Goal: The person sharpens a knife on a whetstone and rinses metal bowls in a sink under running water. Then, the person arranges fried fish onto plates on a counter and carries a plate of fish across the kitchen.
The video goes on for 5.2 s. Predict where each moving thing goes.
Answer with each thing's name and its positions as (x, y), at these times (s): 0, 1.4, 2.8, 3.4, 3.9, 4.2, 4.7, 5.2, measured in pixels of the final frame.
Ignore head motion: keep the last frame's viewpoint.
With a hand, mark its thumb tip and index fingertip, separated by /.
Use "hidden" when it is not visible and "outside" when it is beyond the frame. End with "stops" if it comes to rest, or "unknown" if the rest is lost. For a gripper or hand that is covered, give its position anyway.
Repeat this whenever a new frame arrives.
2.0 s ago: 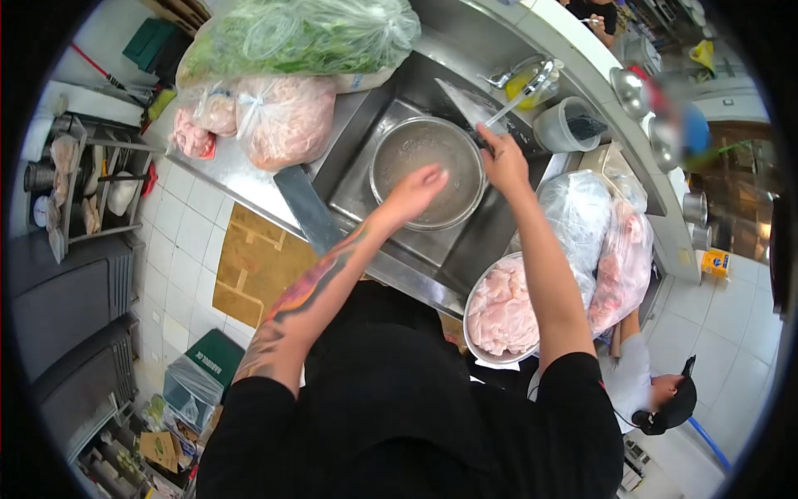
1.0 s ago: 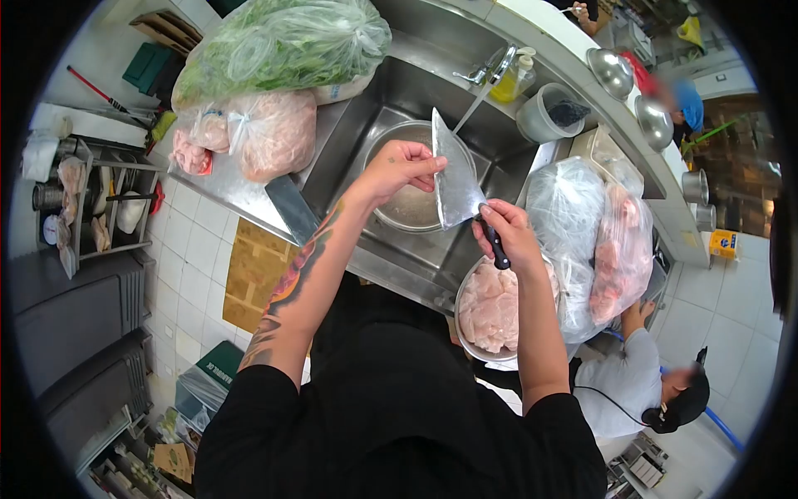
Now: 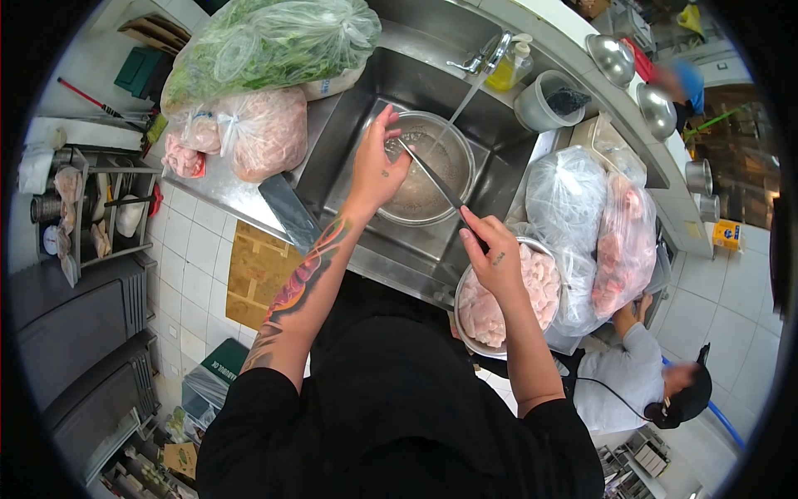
cleaver knife with black handle: (436, 183) (499, 183) (454, 232) (459, 258) (462, 273) (450, 251) (451, 136) (464, 163)
dark gray whetstone: (289, 212) (289, 212) (428, 159) (385, 139) (452, 30) (443, 39) (429, 36) (429, 36)
left hand: (410, 149)/(390, 107) (427, 239)/(424, 222) (415, 160)/(419, 149) (402, 134)/(400, 122) (436, 44)/(431, 29) (428, 35)/(434, 27) (452, 59)/(455, 57) (484, 105)/(475, 116)
right hand: (466, 234)/(466, 210) (505, 231)/(509, 214) (444, 267)/(457, 254) (448, 303)/(460, 286) (447, 318)/(460, 303) (439, 295)/(450, 281) (448, 148)/(450, 145) (440, 179)/(452, 174)

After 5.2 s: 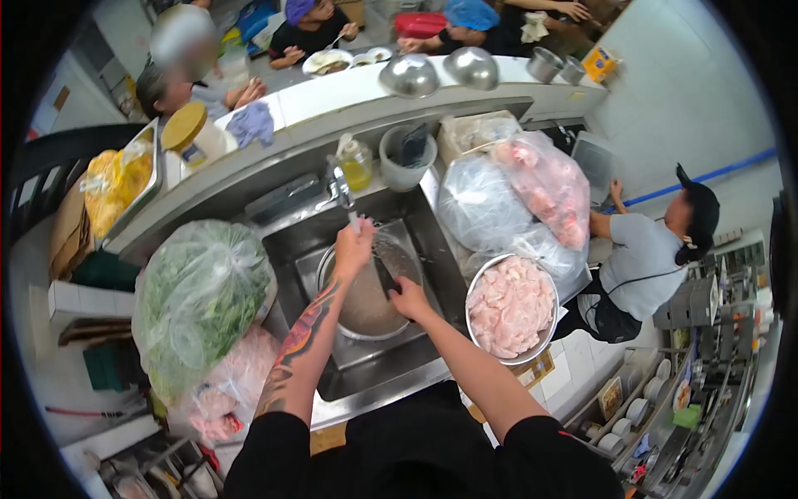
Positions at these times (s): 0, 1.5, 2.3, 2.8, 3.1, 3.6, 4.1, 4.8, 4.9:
cleaver knife with black handle: (395, 262) outside hidden hidden hidden hidden hidden hidden hidden
perforated steel colander bowl: (368, 287) (368, 287) (372, 286) (376, 283) (379, 275) (359, 270) (367, 279) (383, 267) (390, 279)
steel mixing bowl: (368, 291) (368, 291) (381, 306) (377, 290) (369, 282) (374, 311) (336, 323) stops
left hand: (369, 221)/(370, 231) (378, 337)/(372, 341) (363, 338)/(352, 340) (341, 317)/(347, 324) (339, 290)/(349, 300) (327, 297)/(326, 297) (359, 226)/(359, 228) (317, 276)/(328, 270) (317, 257)/(334, 256)
right hand: (392, 289)/(396, 276) outside outside (384, 334)/(385, 321) (357, 319)/(363, 313) (371, 230)/(365, 238) (385, 251)/(380, 267) (435, 267)/(412, 267) (443, 266)/(421, 271)

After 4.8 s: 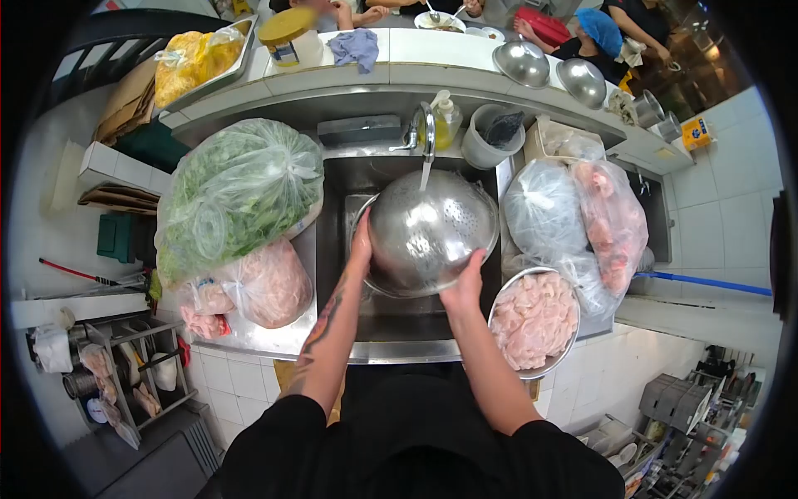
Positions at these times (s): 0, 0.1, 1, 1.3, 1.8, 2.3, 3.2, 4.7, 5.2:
perforated steel colander bowl: (430, 232) (431, 245) (407, 239) (426, 242) (405, 251) (464, 259) (608, 261) (589, 270) (512, 281)
steel mixing bowl: (380, 268) (380, 268) (380, 268) (380, 268) (380, 268) (380, 268) (442, 248) (432, 261) (411, 293)
left hand: (366, 214)/(377, 213) (372, 197)/(388, 202) (365, 282)/(357, 258) (388, 294)/(381, 273) (398, 230)/(392, 212) (388, 146)/(393, 151) (389, 229)/(385, 225) (373, 268)/(373, 256) (365, 243)/(360, 244)
right hand: (483, 250)/(461, 242) (492, 252)/(468, 249) (442, 257)/(440, 236) (384, 200)/(406, 192) (396, 274)/(402, 272) (500, 277)/(496, 271) (656, 316)/(658, 298) (636, 334)/(644, 309) (548, 297)/(549, 280)

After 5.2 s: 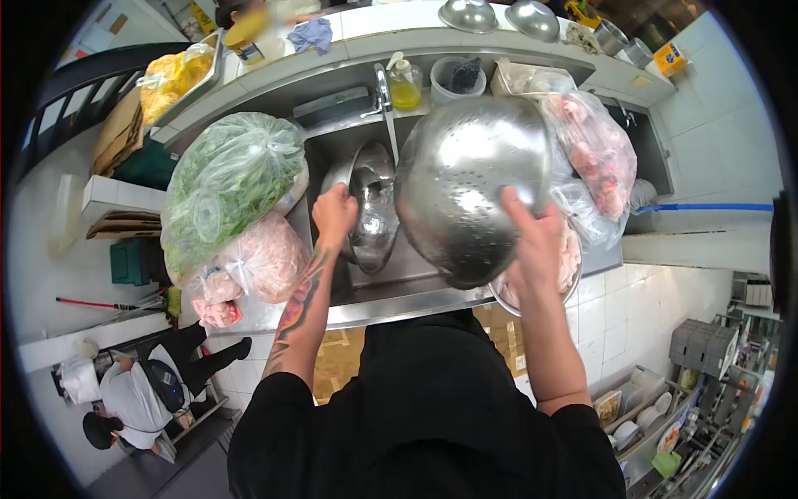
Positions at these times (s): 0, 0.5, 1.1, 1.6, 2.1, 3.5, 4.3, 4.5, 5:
perforated steel colander bowl: (475, 190) (433, 220) (437, 267) (334, 355) (250, 420) hidden hidden hidden hidden
steel mixing bowl: (370, 208) (429, 218) (409, 225) (280, 401) (256, 483) hidden hidden hidden hidden
left hand: (347, 200)/(343, 201) (406, 254)/(392, 261) (363, 108)/(366, 105) (354, 329)/(324, 284) (295, 426)/(283, 419) (313, 328)/(313, 331) (319, 381)/(317, 378) (331, 377)/(326, 373) (319, 297)/(320, 287)
right hand: (510, 193)/(512, 181) (440, 206)/(416, 207) (468, 232)/(449, 230) (417, 252)/(403, 244) (296, 485)/(274, 467) (496, 443)/(497, 444) (514, 311)/(513, 312) (515, 310)/(513, 308) (526, 339)/(524, 340)

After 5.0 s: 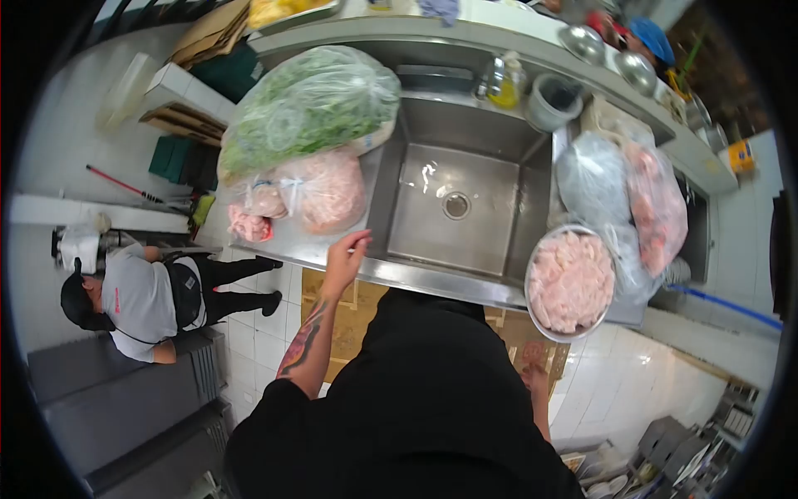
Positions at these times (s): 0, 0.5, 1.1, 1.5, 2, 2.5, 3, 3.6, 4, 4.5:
left hand: (365, 240)/(368, 232) (341, 203)/(345, 195) (340, 271)/(341, 261) (335, 318)/(332, 310) (349, 349)/(345, 350) (366, 315)/(362, 309) (383, 314)/(383, 311) (528, 330)/(526, 326) (533, 329)/(527, 332) (495, 345)/(503, 334)
right hand: (531, 363)/(528, 364) (517, 363)/(518, 360) (529, 360)/(527, 359) (526, 351)/(529, 345) (514, 377)/(512, 376) (528, 370)/(529, 365) (524, 385)/(525, 382) (412, 425)/(411, 423) (322, 377)/(320, 371) (392, 443)/(396, 441)

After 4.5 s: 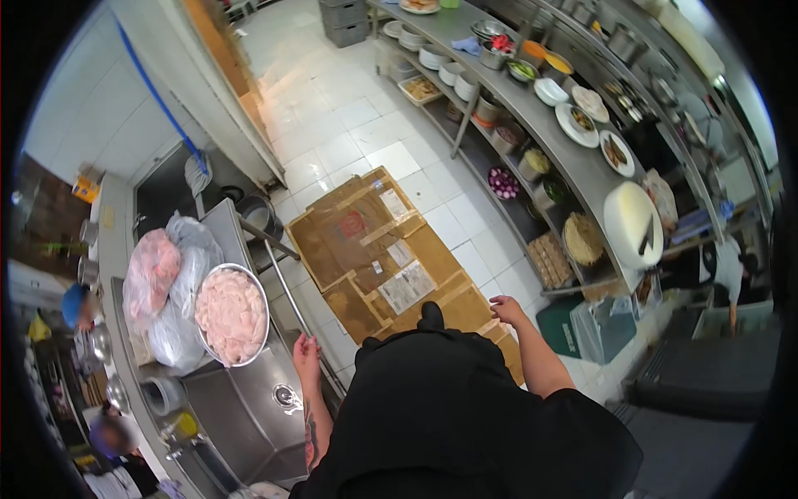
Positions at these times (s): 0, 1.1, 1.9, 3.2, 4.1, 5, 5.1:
left hand: (311, 340)/(305, 334) (347, 322)/(340, 321) (319, 221)/(317, 226) (329, 128)/(330, 134) (319, 51)/(318, 55) (340, 46)/(338, 51) (341, 43)/(339, 47)
right hand: (492, 308)/(490, 302) (518, 311)/(511, 305) (475, 212)/(471, 208) (433, 37)/(435, 34) (431, 39)/(438, 36) (408, 15)/(415, 18) (410, 15)/(417, 19)

